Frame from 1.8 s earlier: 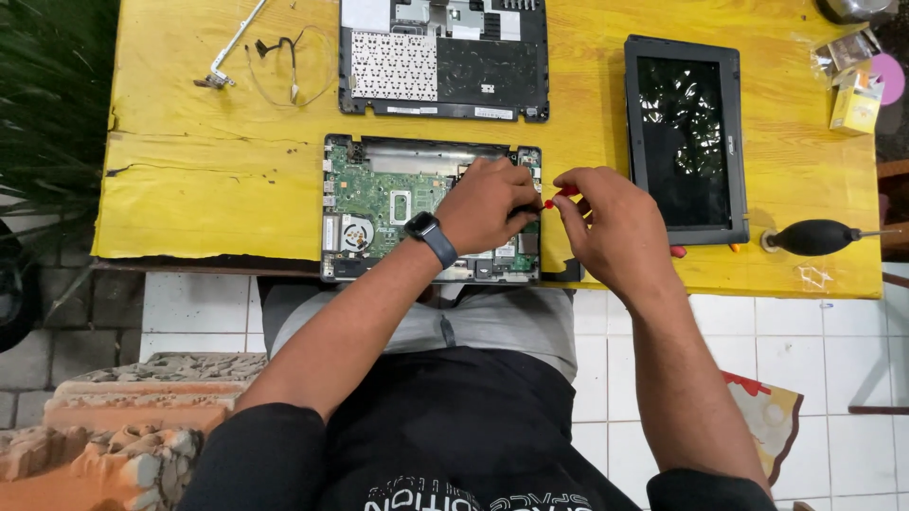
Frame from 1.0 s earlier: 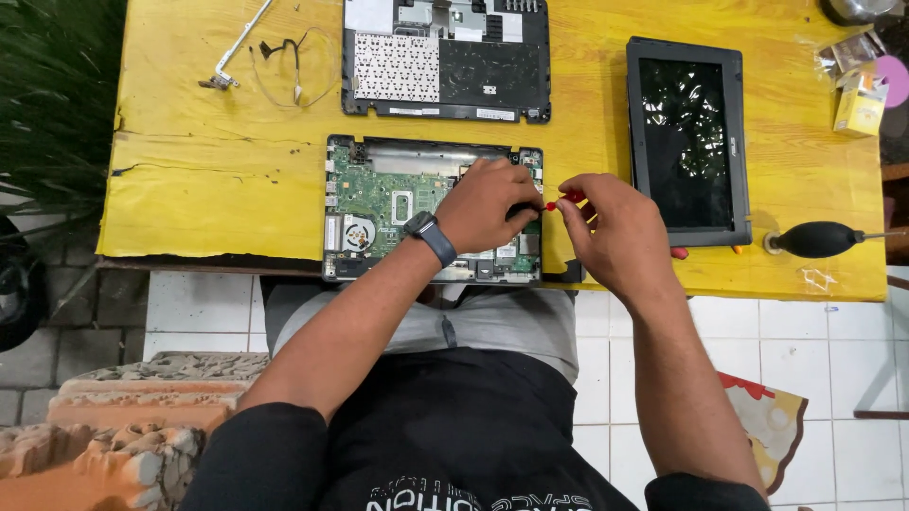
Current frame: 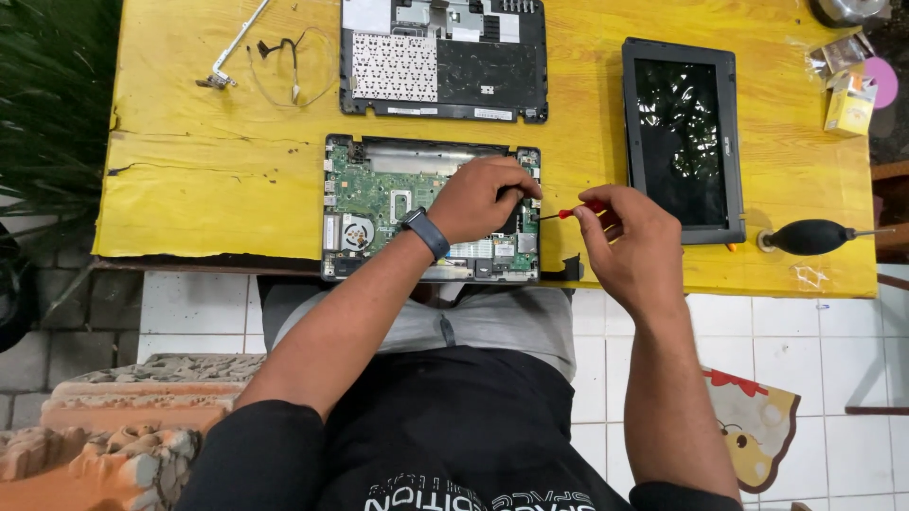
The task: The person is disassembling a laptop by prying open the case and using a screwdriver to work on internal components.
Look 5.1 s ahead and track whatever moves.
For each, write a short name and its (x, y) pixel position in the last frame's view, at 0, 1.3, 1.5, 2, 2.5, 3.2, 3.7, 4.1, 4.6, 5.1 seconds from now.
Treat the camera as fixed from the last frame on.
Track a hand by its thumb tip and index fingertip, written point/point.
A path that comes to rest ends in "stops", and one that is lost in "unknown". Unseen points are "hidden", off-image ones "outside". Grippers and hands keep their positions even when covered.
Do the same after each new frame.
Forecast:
red-handled screwdriver: (577, 212) (588, 220) (597, 224) (584, 227) (574, 228) (561, 237) (586, 227) (597, 222) (592, 227) (590, 228)
left hand: (519, 188)/(535, 196) (521, 220)/(524, 223) (450, 171)/(468, 169) (411, 171)/(429, 172) (412, 166)/(429, 168) (426, 184)/(436, 181) (390, 157)/(401, 154) (377, 160)/(386, 154) (379, 178)/(387, 171) (382, 178)/(392, 170)
right hand: (579, 211)/(583, 195) (595, 218)/(601, 204) (611, 219)/(616, 205) (595, 224)/(599, 209) (587, 225)/(589, 210) (550, 233)/(554, 222) (591, 222)/(593, 212) (608, 219)/(610, 209) (605, 224)/(606, 215) (600, 225)/(601, 216)

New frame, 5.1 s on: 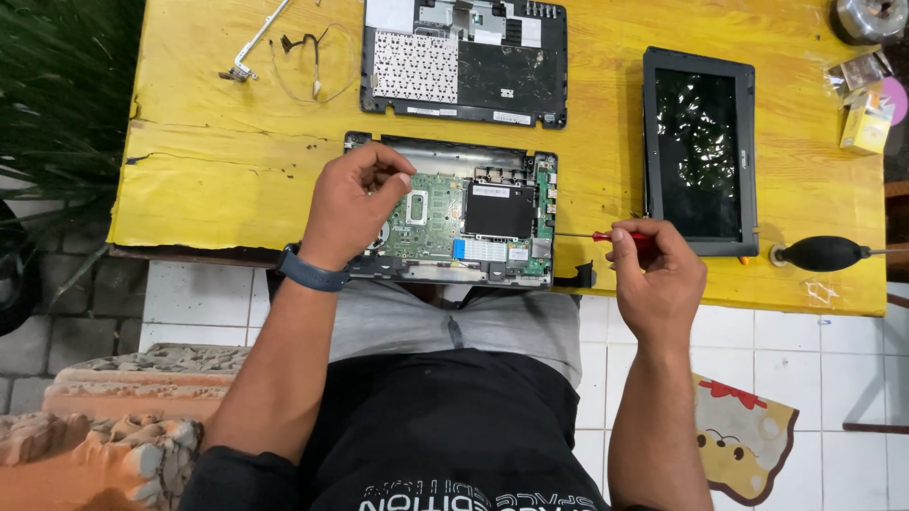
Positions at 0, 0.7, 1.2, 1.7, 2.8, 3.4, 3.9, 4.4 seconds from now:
red-handled screwdriver: (606, 236) (599, 239) (581, 248) (564, 251) (585, 243) (584, 245) (560, 254) (564, 252)
left hand: (401, 176)/(411, 169) (412, 187)/(424, 178) (421, 201)/(428, 195) stops
right hand: (617, 232)/(618, 224) (608, 236)/(610, 227) (587, 240)/(586, 234) (568, 243)/(566, 237) (593, 235)/(593, 229) (590, 238)/(592, 230) (565, 247)/(563, 241) (570, 243)/(567, 237)

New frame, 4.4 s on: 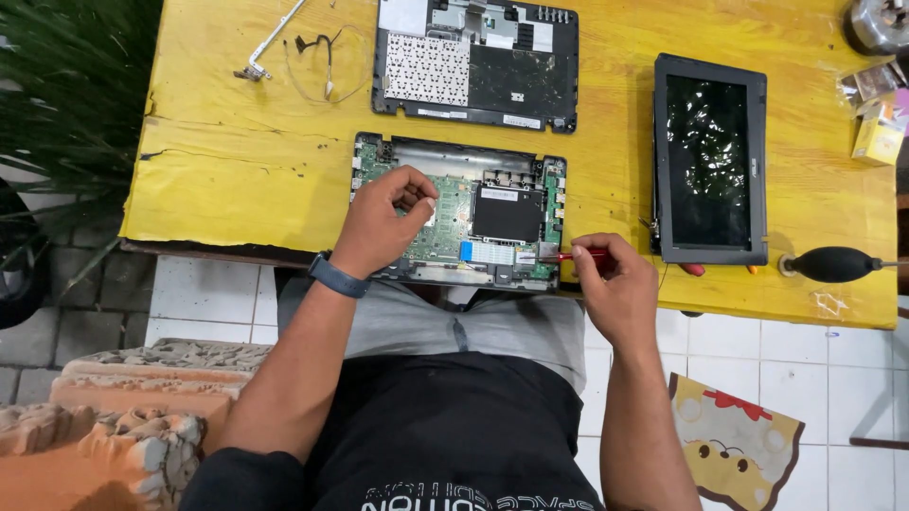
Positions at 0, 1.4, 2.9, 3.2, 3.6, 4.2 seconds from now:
red-handled screwdriver: (571, 255) (614, 232) (599, 243) stops
left hand: (426, 200)/(433, 194) (451, 210)/(458, 208) (443, 163)/(445, 158) (445, 160)/(445, 159) (437, 150)/(441, 149) (527, 275)/(547, 253)
right hand: (577, 247)/(574, 241) (659, 224)/(627, 225) (618, 229)/(598, 228) (618, 230)/(597, 229) (619, 231)/(598, 230) (612, 233)/(615, 218)

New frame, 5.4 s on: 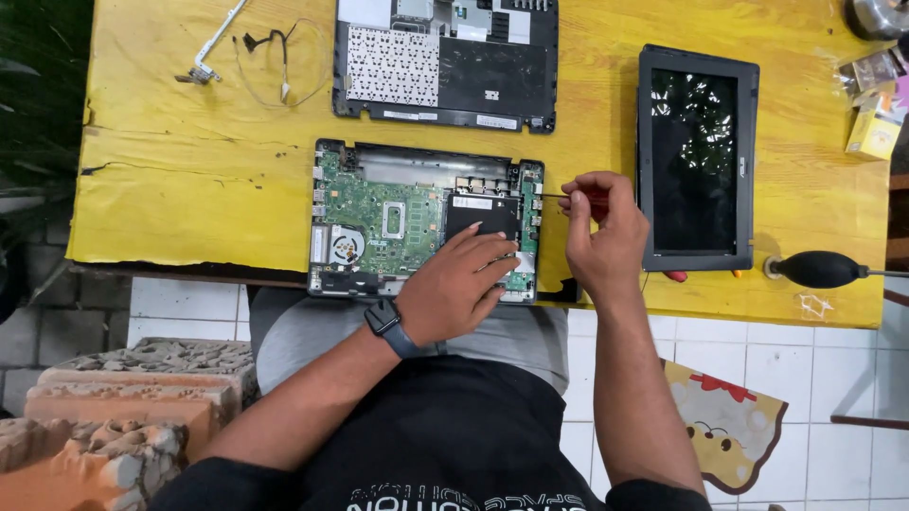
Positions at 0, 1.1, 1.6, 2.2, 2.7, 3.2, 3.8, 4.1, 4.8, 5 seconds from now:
red-handled screwdriver: (579, 199) (561, 178) (558, 176) (558, 175) (561, 174) (546, 170) hidden hidden hidden hidden
right hand: (579, 191)/(579, 183) (567, 171)/(564, 165) (567, 171)/(564, 165) (569, 171)/(565, 166) (558, 169)/(563, 168) (553, 169)/(561, 176) (542, 155)/(555, 169) (539, 160)/(535, 170) (525, 157)/(557, 162) (537, 158)/(552, 165)

